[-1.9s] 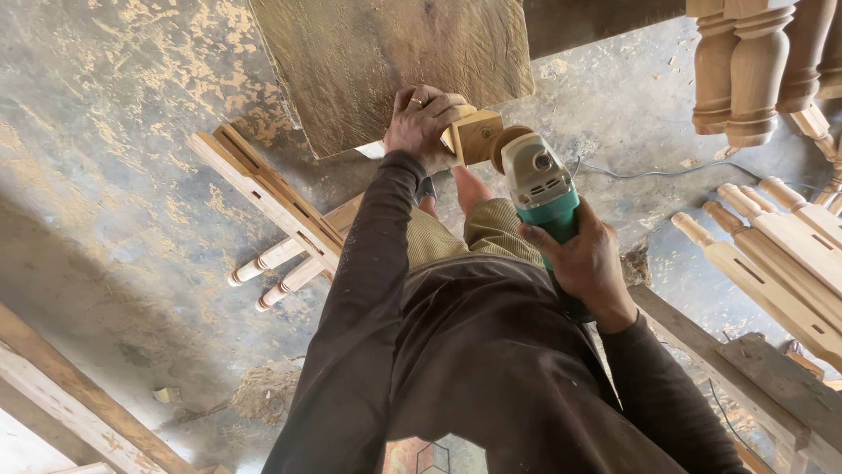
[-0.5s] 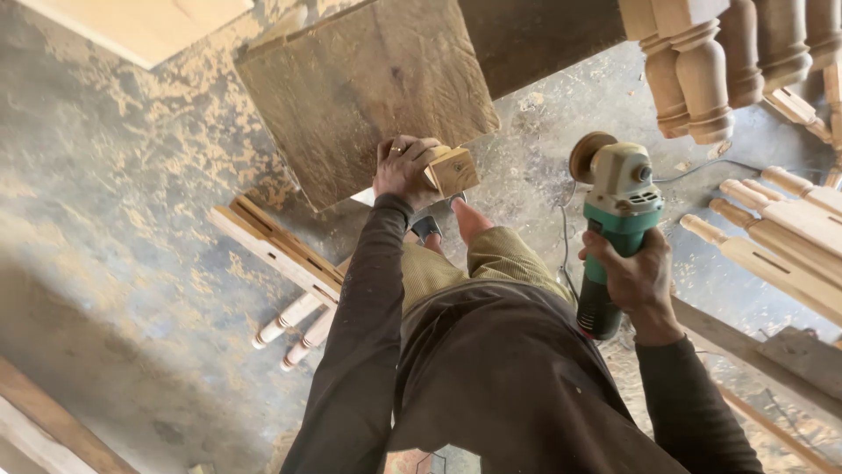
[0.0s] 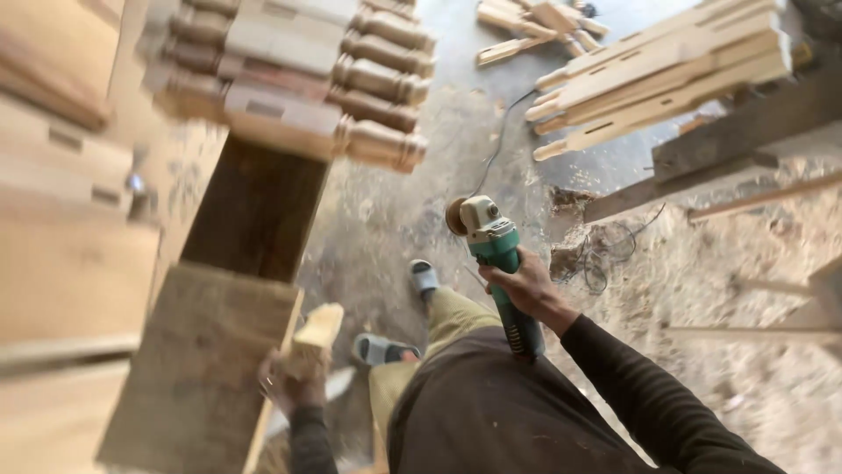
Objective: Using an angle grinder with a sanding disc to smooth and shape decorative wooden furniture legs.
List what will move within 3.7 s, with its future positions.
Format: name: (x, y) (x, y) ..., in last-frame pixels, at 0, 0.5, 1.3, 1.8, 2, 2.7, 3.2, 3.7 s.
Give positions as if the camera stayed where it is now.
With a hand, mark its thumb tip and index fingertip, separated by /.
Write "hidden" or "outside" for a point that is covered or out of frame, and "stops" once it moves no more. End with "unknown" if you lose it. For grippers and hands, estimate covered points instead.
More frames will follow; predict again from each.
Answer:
green angle grinder with sanding disc: (501, 267) (650, 246) (780, 406) (774, 395) (772, 391) (765, 377) (706, 227) (685, 184)
turned wooden leg with mortise slots: (311, 349) (403, 309) (600, 24) (546, 155) (532, 174) (579, 71) stops
left hand: (327, 353)/(294, 352) (495, 263)/(453, 234) outside (649, 133)/(641, 105) (618, 150)/(607, 123) (555, 165)/(516, 147) (517, 179)/(491, 183) (520, 161)/(498, 167)
right hand: (483, 271)/(488, 261) (650, 223)/(629, 241) (780, 386)/(756, 393) unknown

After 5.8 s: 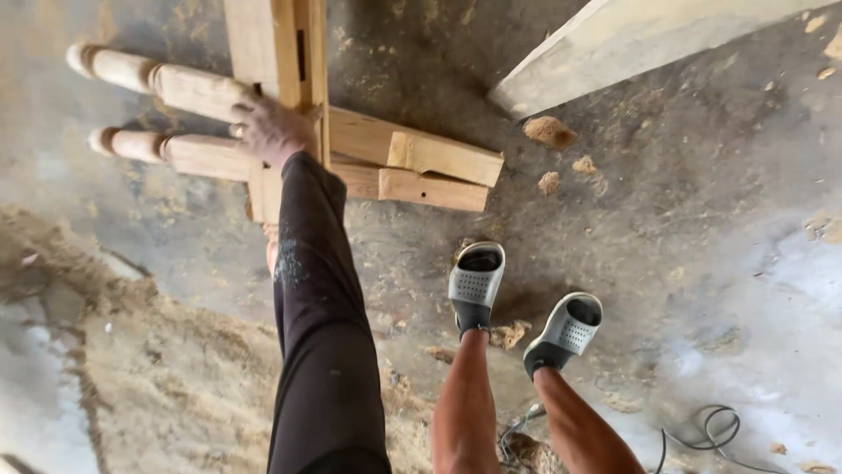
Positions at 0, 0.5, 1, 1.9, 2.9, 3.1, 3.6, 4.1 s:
turned wooden leg with dark streak: (267, 92) (249, 126) hidden hidden hidden hidden hidden hidden
left hand: (328, 107)/(226, 82) (342, 308)/(278, 245) unknown

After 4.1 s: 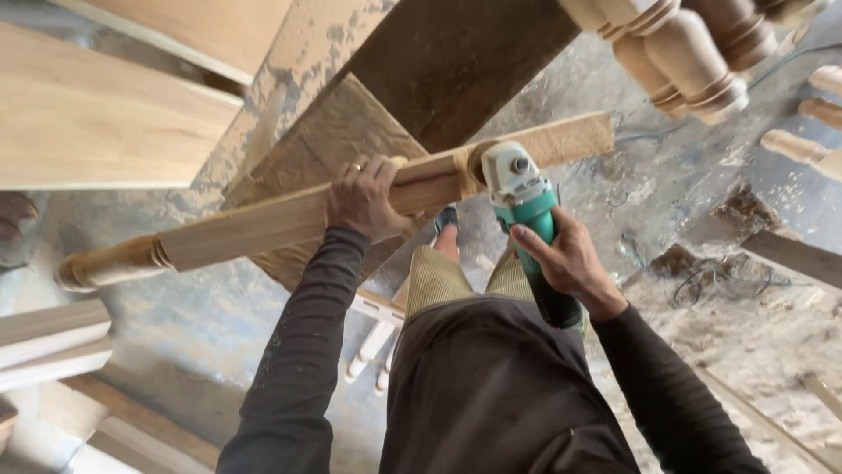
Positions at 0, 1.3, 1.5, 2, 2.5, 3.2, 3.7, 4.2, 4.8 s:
green angle grinder with sanding disc: (533, 224) (523, 206) (521, 204) (522, 206) (576, 195) (573, 182) (594, 182) (559, 203) (545, 215)
turned wooden leg with dark streak: (339, 205) (335, 202) (334, 200) (336, 202) (345, 200) (354, 196) (343, 200) stops
left hand: (428, 214)/(394, 161) (418, 206)/(396, 161) (414, 204)/(393, 164) (408, 205)/(393, 164) stops
right hand: (517, 227)/(522, 215) (505, 210)/(511, 202) (503, 207)/(508, 198) (505, 208)/(513, 195) (556, 198)/(570, 188) (554, 194)/(568, 179) (577, 176)/(582, 174) (541, 215)/(552, 198) (530, 226)/(546, 201)

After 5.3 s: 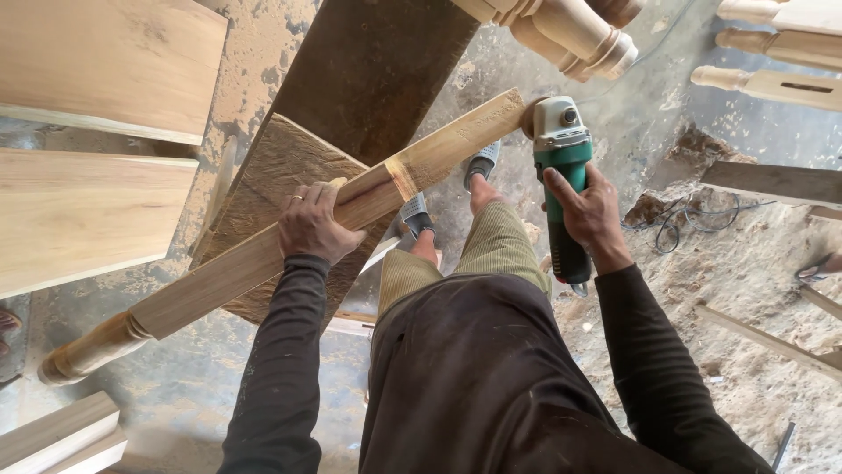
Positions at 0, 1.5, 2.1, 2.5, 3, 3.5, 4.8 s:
green angle grinder with sanding disc: (564, 182) (516, 206) (491, 212) (463, 215) (463, 213) (469, 211) (479, 209)
right hand: (545, 175)/(553, 173) (495, 207)/(508, 201) (472, 217)/(484, 210) (448, 220)/(455, 209) (447, 218)/(457, 209) (452, 214)/(465, 204) (461, 212)/(474, 205)

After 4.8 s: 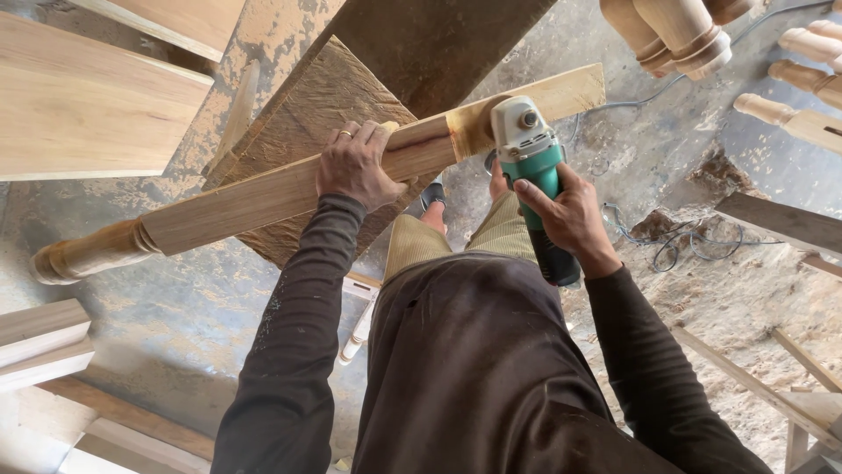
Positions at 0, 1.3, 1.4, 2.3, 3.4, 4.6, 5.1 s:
green angle grinder with sanding disc: (535, 182) (522, 182) (525, 182) (519, 189) (534, 174) (512, 165) (512, 160)
turned wooden leg with dark streak: (320, 179) (320, 175) (319, 174) (328, 168) (333, 165) stops
left hand: (403, 181)/(386, 134) (402, 175)/(384, 122) (404, 176)/(382, 129) (400, 173)/(383, 114) (394, 172)/(381, 111) (404, 170)/(382, 114) (408, 171)/(383, 122)
right hand: (518, 182)/(529, 176) (500, 192)/(519, 176) (501, 190)/(523, 173) (503, 201)/(519, 180) (516, 184)/(530, 167) (496, 168)/(503, 167) (496, 160)/(503, 157)

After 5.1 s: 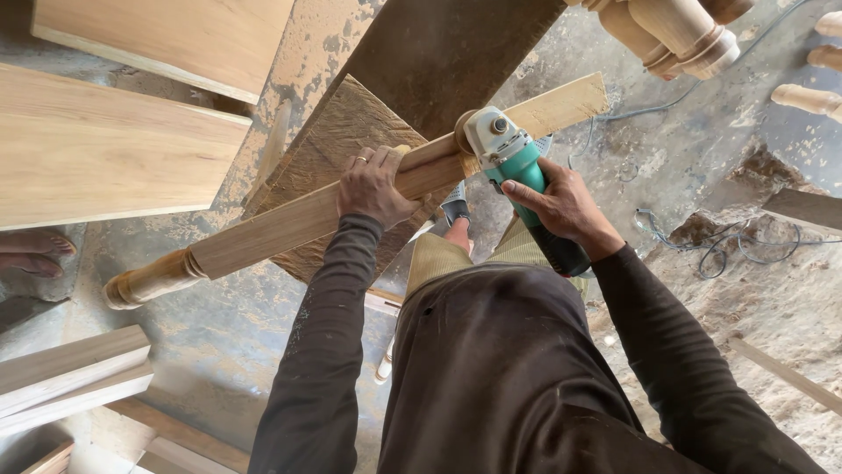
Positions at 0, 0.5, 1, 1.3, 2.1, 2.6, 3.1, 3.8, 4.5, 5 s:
green angle grinder with sanding disc: (521, 184) (524, 181) (519, 181) (522, 179) (522, 189) (530, 190) (523, 192) (527, 196) (531, 197) (526, 203)
right hand: (504, 186)/(513, 182) (506, 186)/(520, 177) (501, 186)/(513, 179) (500, 191)/(524, 174) (504, 195)/(517, 184) (511, 195)/(527, 182) (507, 199)/(518, 189) (510, 202)/(522, 194) (508, 208)/(534, 183) (509, 211)/(521, 202)

